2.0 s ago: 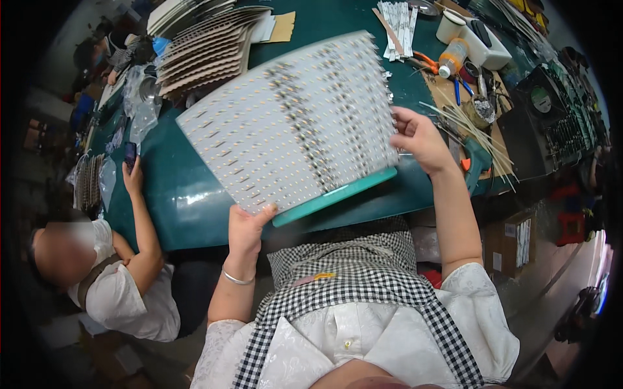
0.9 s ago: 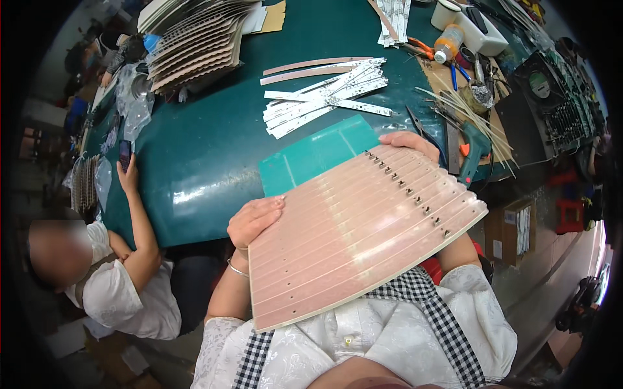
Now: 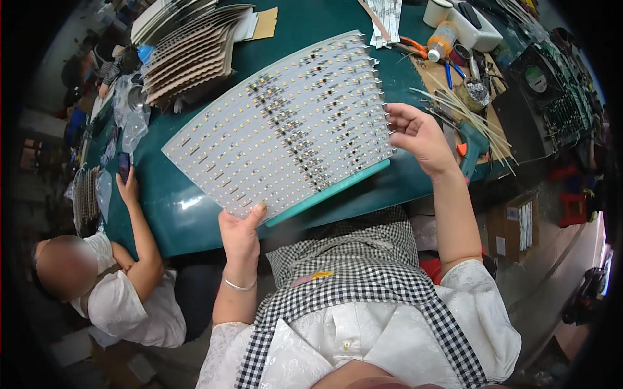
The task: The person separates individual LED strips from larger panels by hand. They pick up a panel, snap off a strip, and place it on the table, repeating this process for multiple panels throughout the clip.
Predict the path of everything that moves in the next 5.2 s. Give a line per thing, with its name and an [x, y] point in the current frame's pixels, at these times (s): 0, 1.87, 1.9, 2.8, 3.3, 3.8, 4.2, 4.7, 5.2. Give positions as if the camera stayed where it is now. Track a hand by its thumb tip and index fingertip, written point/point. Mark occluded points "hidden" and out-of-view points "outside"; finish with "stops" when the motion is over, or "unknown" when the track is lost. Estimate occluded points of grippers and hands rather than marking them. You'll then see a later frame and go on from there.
white LED circuit panel: [287, 129] [256, 115] [265, 117] [324, 172] [316, 166] [356, 232] [354, 233] [359, 235] [278, 82]
left hand: [263, 204]/[251, 187] [244, 201]/[230, 189] [248, 202]/[235, 191] [273, 212]/[265, 202] [271, 212]/[264, 202] [289, 238]/[288, 230] [293, 236]/[291, 231] [292, 234]/[291, 229] [262, 174]/[248, 149]
right hand: [388, 129]/[379, 110] [377, 85]/[375, 78] [378, 89]/[373, 82] [386, 148]/[387, 133] [383, 148]/[385, 139] [392, 155]/[390, 146] [386, 151]/[388, 139] [396, 147]/[395, 133] [348, 159]/[344, 150]

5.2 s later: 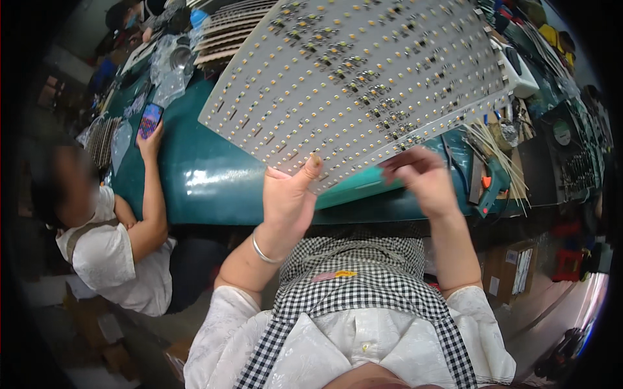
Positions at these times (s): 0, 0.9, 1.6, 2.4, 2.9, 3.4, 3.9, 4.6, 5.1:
white LED circuit panel: [355, 78] [248, 47] [355, 128] [352, 136] [351, 139] [371, 211] [329, 101] [354, 140] [356, 157]
left hand: [320, 158]/[306, 131] [274, 135]/[263, 127] [307, 178]/[300, 161] [309, 185]/[298, 162] [309, 186]/[298, 167] [307, 210]/[305, 205] [273, 170]/[268, 165] [309, 189]/[290, 161] [307, 193]/[297, 177]
right hand: [397, 165]/[393, 156] [367, 106]/[360, 117] [424, 148]/[421, 120] [423, 158]/[420, 138] [424, 160]/[422, 140] [429, 171]/[431, 161] [428, 135]/[429, 125] [420, 157]/[422, 141] [422, 164]/[423, 148]

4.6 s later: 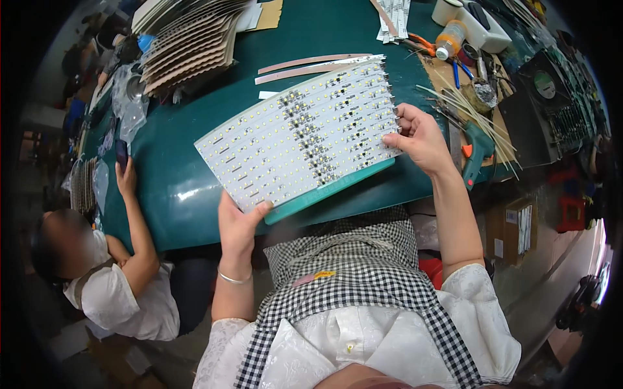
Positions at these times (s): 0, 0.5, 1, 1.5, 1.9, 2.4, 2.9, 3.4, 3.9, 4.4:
white LED circuit panel: [307, 136] [312, 155] [320, 164] [342, 214] [195, 100] [301, 148] [305, 143] [307, 144] [309, 147] [330, 194]
left hand: [269, 198]/[248, 172] [268, 202]/[255, 189] [269, 205]/[260, 198] [271, 224]/[270, 212] [192, 189]/[175, 173] [260, 201]/[245, 181] [266, 194]/[255, 176] [266, 197]/[255, 181] [269, 195]/[256, 173] [280, 218]/[278, 207]
right hand: [384, 138]/[383, 120] [388, 146]/[387, 127] [386, 151]/[386, 133] [390, 143]/[389, 134] [378, 95]/[378, 89] [377, 135]/[372, 112] [382, 140]/[379, 117] [385, 141]/[380, 113] [387, 146]/[387, 120] [390, 147]/[395, 137]

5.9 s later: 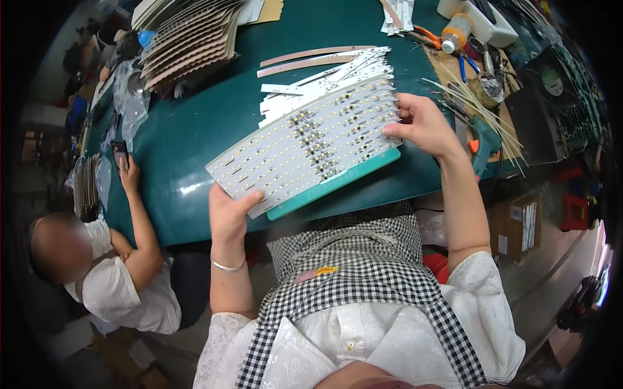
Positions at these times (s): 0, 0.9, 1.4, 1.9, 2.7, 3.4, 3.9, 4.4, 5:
white LED circuit panel: [311, 146] [340, 189] [245, 106] [314, 149] [327, 170] [226, 105] [314, 158] [325, 166] [288, 149]
left hand: [264, 190]/[251, 165] [278, 209]/[279, 199] [223, 190]/[205, 173] [275, 196]/[264, 176] [275, 205]/[274, 200] [206, 187]/[192, 172] [269, 196]/[258, 178] [275, 201]/[271, 196] [241, 198]/[234, 189]
right hand: [387, 132]/[380, 110] [393, 138]/[395, 128] [383, 76]/[385, 71] [391, 134]/[390, 114] [398, 141]/[401, 125] [385, 78]/[387, 72] [392, 135]/[391, 116] [398, 142]/[400, 124] [398, 136]/[399, 128]

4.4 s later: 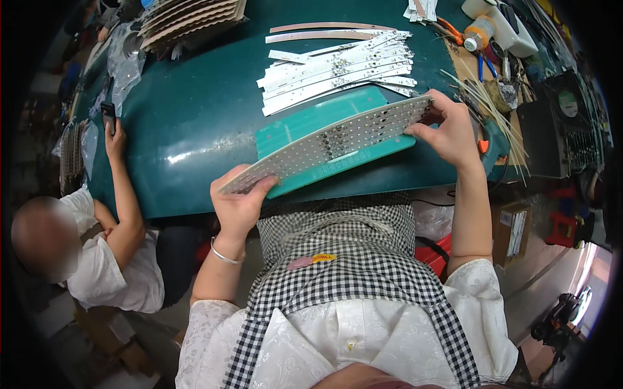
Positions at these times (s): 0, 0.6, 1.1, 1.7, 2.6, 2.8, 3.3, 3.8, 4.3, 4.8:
white LED circuit panel: [331, 143] [293, 120] [290, 88] [326, 137] [335, 140] [344, 143] [340, 145] [348, 160] [274, 89] [323, 144]
white LED strip: hidden [329, 154] [393, 48] hidden hidden hidden hidden hidden hidden hidden
left hand: [272, 177]/[268, 170] [235, 171]/[227, 160] [238, 166]/[220, 143] [264, 160]/[257, 146] [270, 172]/[256, 169] [271, 178]/[256, 179] [273, 177]/[262, 179] [253, 185]/[250, 189] [213, 173]/[201, 174] [267, 174]/[255, 154]
right hand: [411, 128]/[415, 109] [411, 121]/[413, 113] [405, 46]/[407, 41] [407, 117]/[401, 93] [412, 125]/[413, 101] [417, 127]/[421, 110] [417, 123]/[421, 114] [412, 125]/[416, 113] [403, 46]/[405, 42] [401, 123]/[397, 97]

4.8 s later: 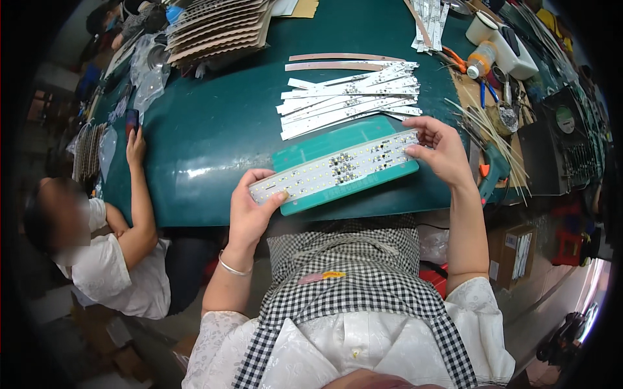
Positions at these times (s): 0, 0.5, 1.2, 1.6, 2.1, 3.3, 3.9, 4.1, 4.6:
white LED circuit panel: [337, 168] [350, 173] [356, 179] [255, 101] [336, 157] [356, 173] [358, 174] [304, 108] [319, 106]
white LED strip: hidden hidden hidden hidden hidden hidden hidden [342, 177] [371, 79]
left hand: [284, 193]/[274, 174] [288, 201]/[287, 191] [280, 199]/[286, 196] [222, 178]/[219, 175] [282, 198]/[275, 184] [292, 195]/[294, 190] [292, 194]/[303, 185] [260, 181]/[267, 171] [257, 182]/[265, 174]
right hand: [408, 151]/[405, 127] [416, 154]/[419, 142] [414, 157]/[414, 146] [421, 134]/[422, 129] [411, 123]/[406, 111] [422, 154]/[423, 147] [424, 150]/[423, 144] [418, 148]/[418, 141] [419, 80]/[426, 71]

